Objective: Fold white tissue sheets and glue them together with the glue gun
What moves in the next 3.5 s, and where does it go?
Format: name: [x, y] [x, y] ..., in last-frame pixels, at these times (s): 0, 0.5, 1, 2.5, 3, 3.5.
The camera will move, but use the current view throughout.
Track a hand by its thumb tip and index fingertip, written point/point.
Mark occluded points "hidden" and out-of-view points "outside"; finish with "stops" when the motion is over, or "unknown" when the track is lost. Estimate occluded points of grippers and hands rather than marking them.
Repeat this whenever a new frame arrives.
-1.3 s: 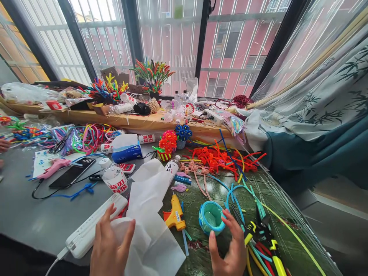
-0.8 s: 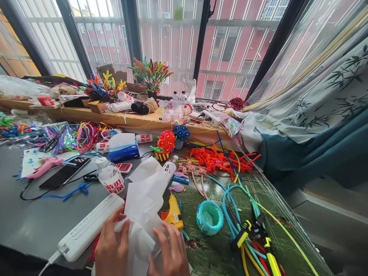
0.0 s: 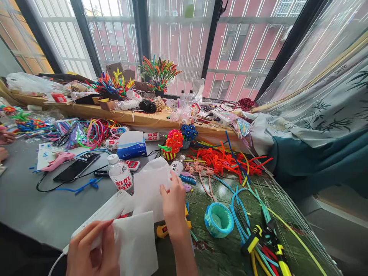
white tissue sheet: [133, 244] [147, 248] [155, 246] [155, 237] stops
left hand: [113, 229]/[111, 223] [132, 219]/[134, 212] [136, 214]/[150, 201] [143, 208]/[164, 193] stops
right hand: [168, 184]/[170, 173] [157, 213]/[155, 193] [169, 194]/[161, 187] [172, 167]/[177, 163] [172, 164]/[177, 161] unknown

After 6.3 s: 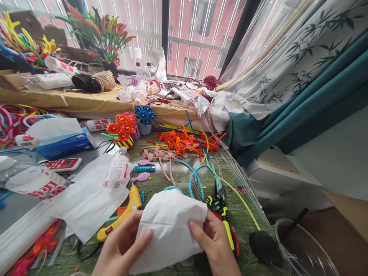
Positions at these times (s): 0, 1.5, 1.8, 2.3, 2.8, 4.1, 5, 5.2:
white tissue sheet: [169, 228] [169, 251] [164, 237] [164, 226] [168, 243] [169, 227] [164, 230] [166, 234]
right hand: [189, 220]/[185, 209] [188, 227]/[188, 205] [179, 233]/[180, 203] [176, 223]/[175, 217] [182, 221]/[180, 226] [172, 223]/[171, 222] [168, 225]/[168, 231] [167, 224]/[167, 235]

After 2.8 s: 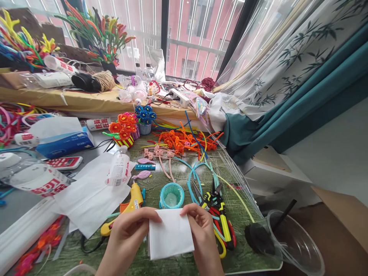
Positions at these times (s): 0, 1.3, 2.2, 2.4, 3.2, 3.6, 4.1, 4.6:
white tissue sheet: [170, 233] [171, 220] [166, 222] [168, 225] [164, 221] [176, 196] [174, 192] [173, 192]
teal pipe-cleaner pot: [172, 197] [172, 197] [172, 197] [172, 197] [172, 197] [176, 201] [179, 206] [180, 205]
left hand: [155, 217]/[159, 224] [166, 214]/[162, 202] unknown
right hand: [183, 213]/[181, 218] [174, 215]/[172, 215] [170, 217]/[169, 223] [169, 216]/[169, 227] [185, 209]/[181, 206] [170, 212]/[185, 182] [173, 207]/[186, 180] [170, 203]/[181, 183]

